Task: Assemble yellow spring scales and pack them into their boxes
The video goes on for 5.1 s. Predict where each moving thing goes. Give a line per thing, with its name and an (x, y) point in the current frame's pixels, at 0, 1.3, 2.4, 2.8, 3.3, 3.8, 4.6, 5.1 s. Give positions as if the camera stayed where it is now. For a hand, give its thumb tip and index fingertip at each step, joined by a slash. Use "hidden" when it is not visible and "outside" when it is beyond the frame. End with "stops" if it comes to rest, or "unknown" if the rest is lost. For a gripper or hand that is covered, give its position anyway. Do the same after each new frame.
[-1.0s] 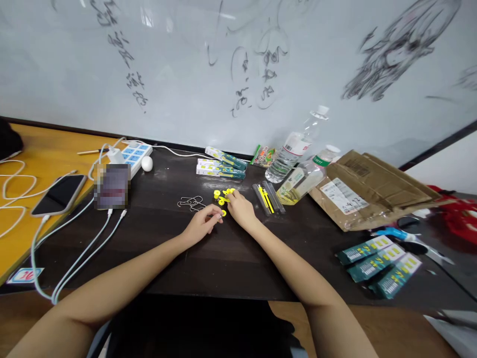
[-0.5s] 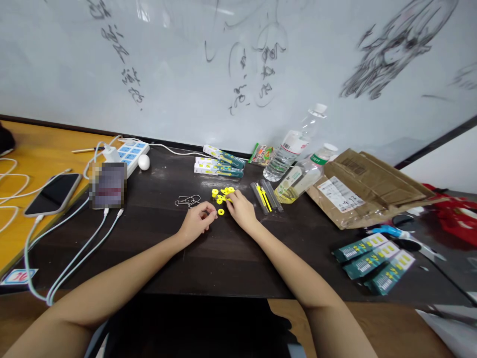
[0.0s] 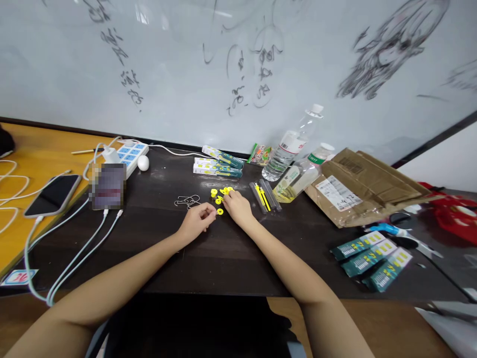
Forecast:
yellow rod with spring and metal hook: hidden hidden hidden (196, 243) (202, 242) (206, 244) (197, 244) (195, 244)
right hand: (225, 201)/(225, 202) (220, 213)/(224, 216) (219, 220)/(219, 218) (219, 219)/(220, 218) (217, 219)/(218, 217) (217, 218)/(218, 218) (219, 219)/(216, 220) (219, 216)/(221, 217)

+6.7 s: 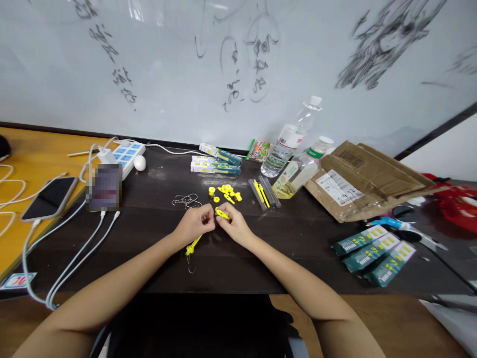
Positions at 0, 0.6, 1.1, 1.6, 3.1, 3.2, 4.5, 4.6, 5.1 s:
clear plastic scale tube: (256, 195) (256, 195) (256, 195) (256, 195) (256, 195) (256, 195) (243, 190) (242, 190) (237, 196)
left hand: (211, 223)/(210, 223) (209, 220)/(207, 219) (208, 220)/(206, 219) (209, 215)/(208, 217) (221, 221)/(217, 227) (223, 222)/(217, 227) (219, 218)/(212, 226) stops
right hand: (218, 218)/(219, 216) (217, 220)/(215, 219) (217, 220)/(216, 224) (216, 216)/(220, 218) (218, 216)/(218, 209) (217, 216)/(216, 210) (239, 191)/(240, 198) (238, 193)/(238, 199) (226, 205)/(227, 207)

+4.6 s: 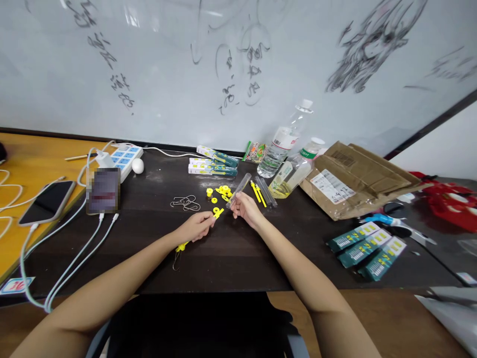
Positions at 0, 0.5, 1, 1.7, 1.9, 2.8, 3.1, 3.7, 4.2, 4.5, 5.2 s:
yellow rod with spring and metal hook: (183, 246) (184, 246) (188, 246) (190, 244) (191, 244) (191, 245) (197, 239) (207, 227) (210, 225) (214, 219) (223, 213)
flat yellow spring hanger piece: (219, 213) (219, 212) (221, 214) (224, 207) (222, 207) (231, 205) (237, 203) (240, 201) (241, 198) (246, 194) (256, 188)
clear plastic scale tube: (239, 191) (234, 197) (234, 198) (237, 195) (236, 197) (235, 202) (235, 203) (235, 203) (237, 201) stops
left hand: (217, 219)/(211, 226) (218, 220)/(211, 225) (212, 226)/(219, 210) (215, 217)/(215, 198) (215, 217)/(214, 197) (213, 219)/(218, 205) (215, 217)/(212, 223) (218, 216)/(215, 223) (216, 213)/(211, 218) (218, 229)/(220, 208) (217, 222)/(218, 213)
right hand: (236, 194)/(236, 200) (225, 206)/(225, 208) (225, 205)/(226, 208) (230, 200)/(231, 203) (229, 201)/(229, 204) (224, 206)/(226, 211) (228, 204)/(228, 209) (226, 205)/(220, 211) (219, 218)/(222, 211) (223, 211)/(227, 206) (229, 204)/(236, 199)

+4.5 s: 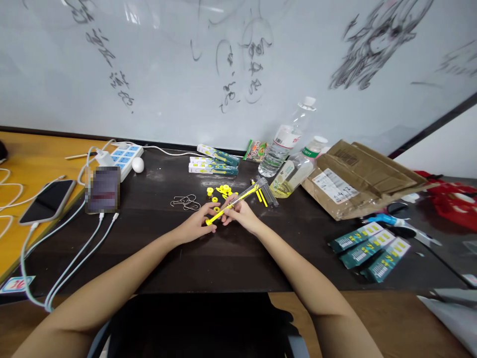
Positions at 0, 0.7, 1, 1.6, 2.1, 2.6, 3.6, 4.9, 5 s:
yellow rod with spring and metal hook: (214, 219) (223, 212) (222, 212) (223, 212) (223, 212) (224, 213) (222, 214) (210, 207) (209, 207)
flat yellow spring hanger piece: (247, 194) (257, 187) (256, 188) (256, 185) (255, 185) (258, 188) (255, 189) (243, 194) (242, 195)
clear plastic scale tube: (237, 200) (239, 199) (239, 199) (238, 198) (238, 200) (238, 203) (238, 203) (225, 201) (224, 202)
left hand: (218, 228)/(220, 207) (217, 222)/(218, 213) (218, 223)/(216, 222) (219, 221)/(211, 221) (220, 221)/(213, 220) (220, 219)/(214, 220) (216, 224)/(212, 222) (208, 211)/(210, 211) (207, 210)/(210, 209)
right hand: (223, 211)/(227, 205) (229, 203)/(236, 199) (228, 204)/(235, 199) (225, 208)/(228, 205) (220, 214)/(223, 210) (221, 218)/(221, 211) (220, 215)/(222, 212) (251, 187)/(241, 190) (249, 187)/(240, 192)

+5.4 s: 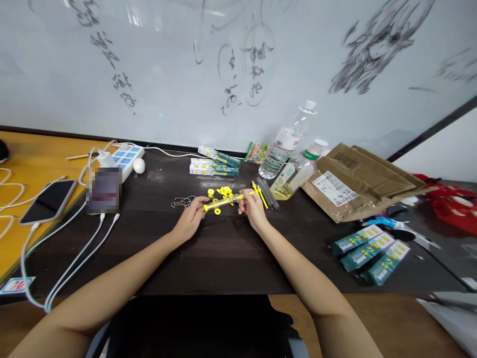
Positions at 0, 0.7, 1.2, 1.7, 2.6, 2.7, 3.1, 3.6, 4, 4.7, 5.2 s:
yellow rod with spring and metal hook: (211, 206) (211, 208) (206, 202) (205, 205) (206, 214) (208, 216) (192, 223) (171, 233) (165, 238) (159, 238) (158, 238)
flat yellow spring hanger piece: (240, 198) (245, 196) (246, 199) (245, 201) (230, 209) (228, 211) (221, 217) (220, 217) (218, 221) (214, 212) (214, 213)
clear plastic scale tube: (224, 202) (224, 203) (219, 200) (218, 204) (216, 212) (215, 214) (209, 220) (189, 229) (171, 236) hidden hidden
left hand: (202, 208)/(209, 201) (201, 209)/(207, 202) (198, 199)/(199, 197) (197, 199)/(202, 203) (198, 209)/(201, 210) (202, 209)/(204, 209) (215, 223)/(218, 213) (214, 223)/(220, 216) (215, 225)/(214, 228) (208, 214)/(208, 219) (207, 215)/(208, 220)
right hand: (245, 191)/(242, 193) (242, 194)/(243, 195) (239, 196)/(242, 199) (236, 199)/(241, 201) (233, 200)/(233, 200) (230, 202)/(231, 203) (224, 209)/(221, 207) (223, 209)/(222, 208) (217, 215)/(215, 213) (215, 193)/(213, 192) (216, 189)/(215, 189)

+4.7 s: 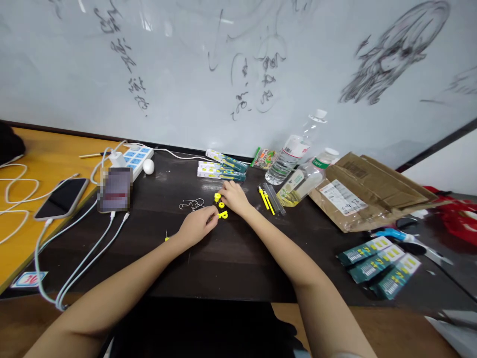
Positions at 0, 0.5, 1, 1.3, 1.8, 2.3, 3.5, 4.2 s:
right hand: (222, 196)/(220, 195) (223, 192)/(222, 192) (226, 221)/(231, 217) (227, 221)/(232, 217) (221, 227)/(225, 222) (225, 222)/(227, 218) stops

